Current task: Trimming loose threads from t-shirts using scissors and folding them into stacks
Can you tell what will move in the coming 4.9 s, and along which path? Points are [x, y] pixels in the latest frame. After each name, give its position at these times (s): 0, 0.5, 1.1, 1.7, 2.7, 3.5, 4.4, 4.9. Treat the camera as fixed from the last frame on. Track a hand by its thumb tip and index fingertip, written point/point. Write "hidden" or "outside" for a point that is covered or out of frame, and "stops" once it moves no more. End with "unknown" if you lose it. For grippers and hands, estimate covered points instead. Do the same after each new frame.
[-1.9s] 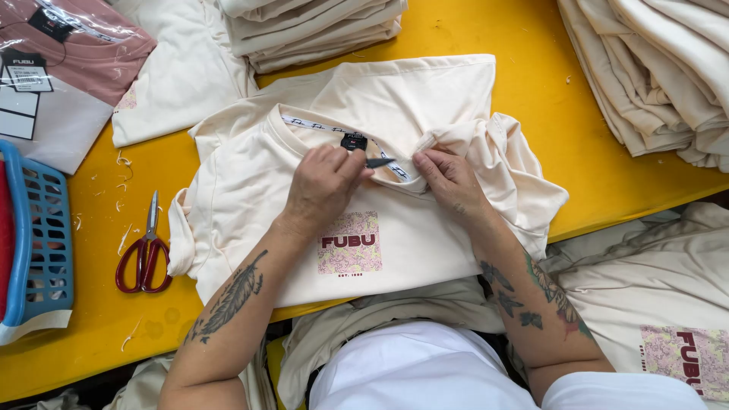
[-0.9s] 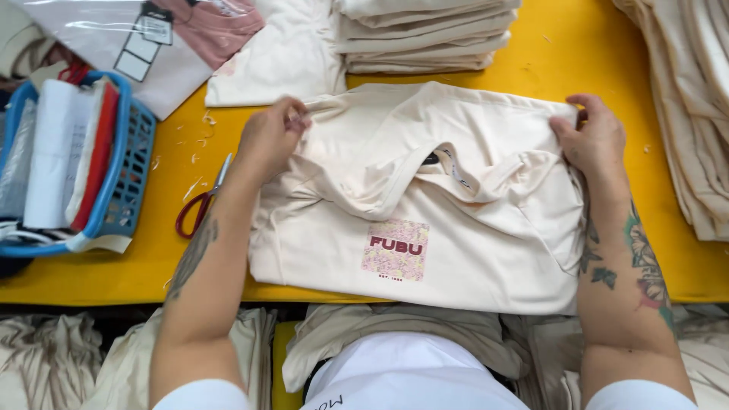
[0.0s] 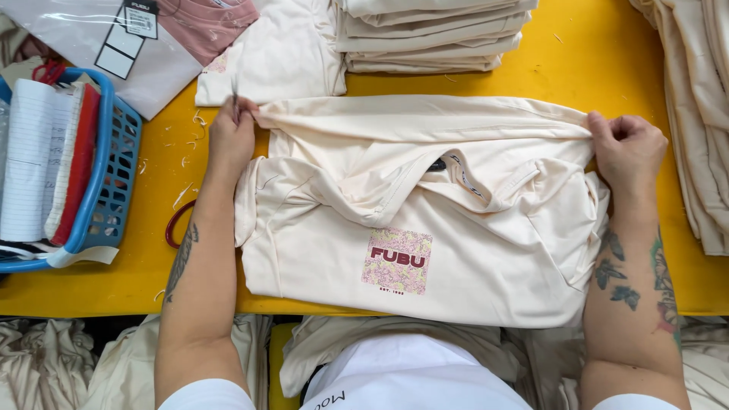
cream FUBU t-shirt: [421, 211] [424, 217] [423, 220] [409, 222] [390, 220] [400, 223] [402, 219] [409, 215]
pink thread snips: [236, 106] [229, 115] [232, 152] [216, 136] [354, 159] [394, 207] [420, 219] [281, 166]
left hand: [244, 116]/[253, 111] [249, 138]/[255, 125] [246, 168]/[245, 156] [233, 146]/[231, 146] [368, 155]/[374, 147] [411, 210]/[401, 170] [411, 227]/[416, 195] [282, 179]/[287, 167]
right hand: [594, 114]/[603, 136] [599, 124]/[607, 125] [620, 115]/[641, 106] [643, 118]/[640, 135] [451, 170]/[442, 168] [436, 198]/[439, 185] [431, 202]/[438, 194] [530, 153]/[554, 140]

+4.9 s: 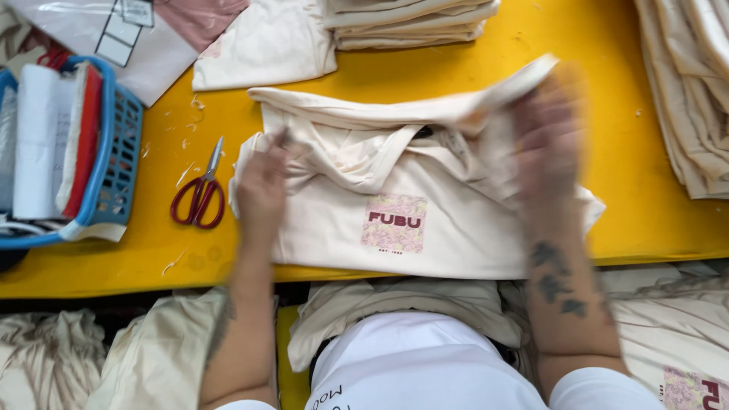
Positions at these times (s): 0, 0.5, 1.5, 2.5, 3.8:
cream FUBU t-shirt: [404, 188] [420, 174] [424, 176] [420, 169] [422, 168]
pink thread snips: [280, 141] [152, 164] [184, 138] [353, 193] hidden
left hand: [281, 157]/[286, 145] [248, 177]/[234, 163] [178, 136]/[187, 136] [360, 200]/[354, 187] [345, 188]/[342, 174]
right hand: [516, 119]/[538, 105] [570, 197]/[624, 177] [383, 174]/[388, 153] [379, 183]/[378, 168] [375, 186]/[374, 167]

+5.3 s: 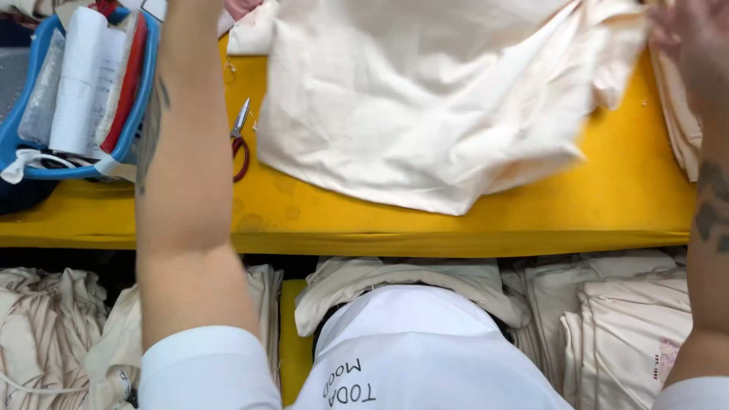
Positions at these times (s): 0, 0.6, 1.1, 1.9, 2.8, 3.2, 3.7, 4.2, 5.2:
cream FUBU t-shirt: [433, 91] [434, 107] [435, 103] [461, 79] [450, 79] [434, 78] [450, 76] [458, 74] [449, 64]
red-handled scissors: [238, 139] [238, 139] [238, 139] [238, 139] [238, 139] [238, 139] [227, 148] [339, 110] [365, 101]
right hand: [675, 14]/outside [518, 172]/[529, 143] [544, 155]/[538, 156] [646, 133]/[652, 130] [647, 134]/[641, 135] [456, 144]/[452, 136] [429, 121]/[432, 122] [398, 121]/[411, 115] [412, 108]/[422, 103]

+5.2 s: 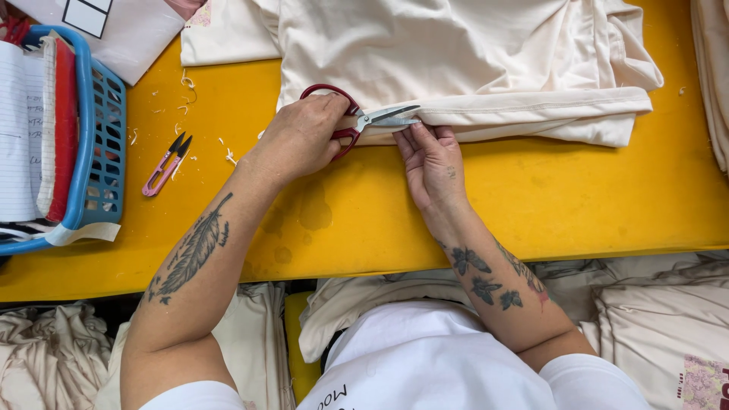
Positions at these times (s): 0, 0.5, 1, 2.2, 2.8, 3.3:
cream FUBU t-shirt: [456, 68] [458, 59] [459, 58] [455, 90] [419, 113] [436, 120]
red-handled scissors: [355, 121] [357, 122] [355, 123] [168, 162] stops
left hand: [327, 142]/[342, 114] [328, 141]/[339, 121] [330, 140]/[336, 124] [244, 158]/[247, 144] [229, 169]/[221, 166] [229, 176]/[228, 169]
right hand: [413, 121]/[424, 112] [411, 118]/[422, 110] [412, 118]/[424, 109] [686, 123]/[660, 107] [619, 232]/[604, 224] [592, 235]/[594, 222]

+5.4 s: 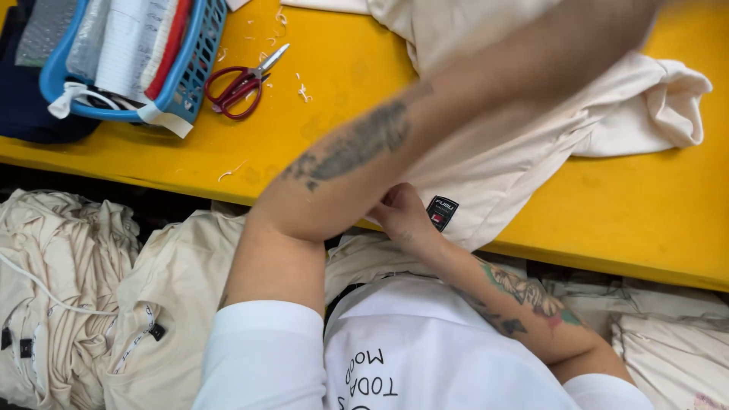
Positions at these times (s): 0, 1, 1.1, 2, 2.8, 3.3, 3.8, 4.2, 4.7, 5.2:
cream FUBU t-shirt: [524, 125] [502, 112] [500, 113] [511, 116] [511, 117] [511, 116] [509, 114] stops
red-handled scissors: [247, 82] [268, 58] [311, 86] [397, 173] [397, 172] [395, 171] [407, 165] [405, 166] [408, 161] [411, 160]
right hand: [354, 198]/[362, 206] [459, 155]/[456, 148] [453, 158]/[455, 145] [444, 162]/[452, 149] [443, 163]/[450, 151] [458, 152]/[463, 144] [450, 154]/[456, 146] [451, 151]/[457, 145] [462, 147]/[469, 140] [459, 149]/[466, 141]

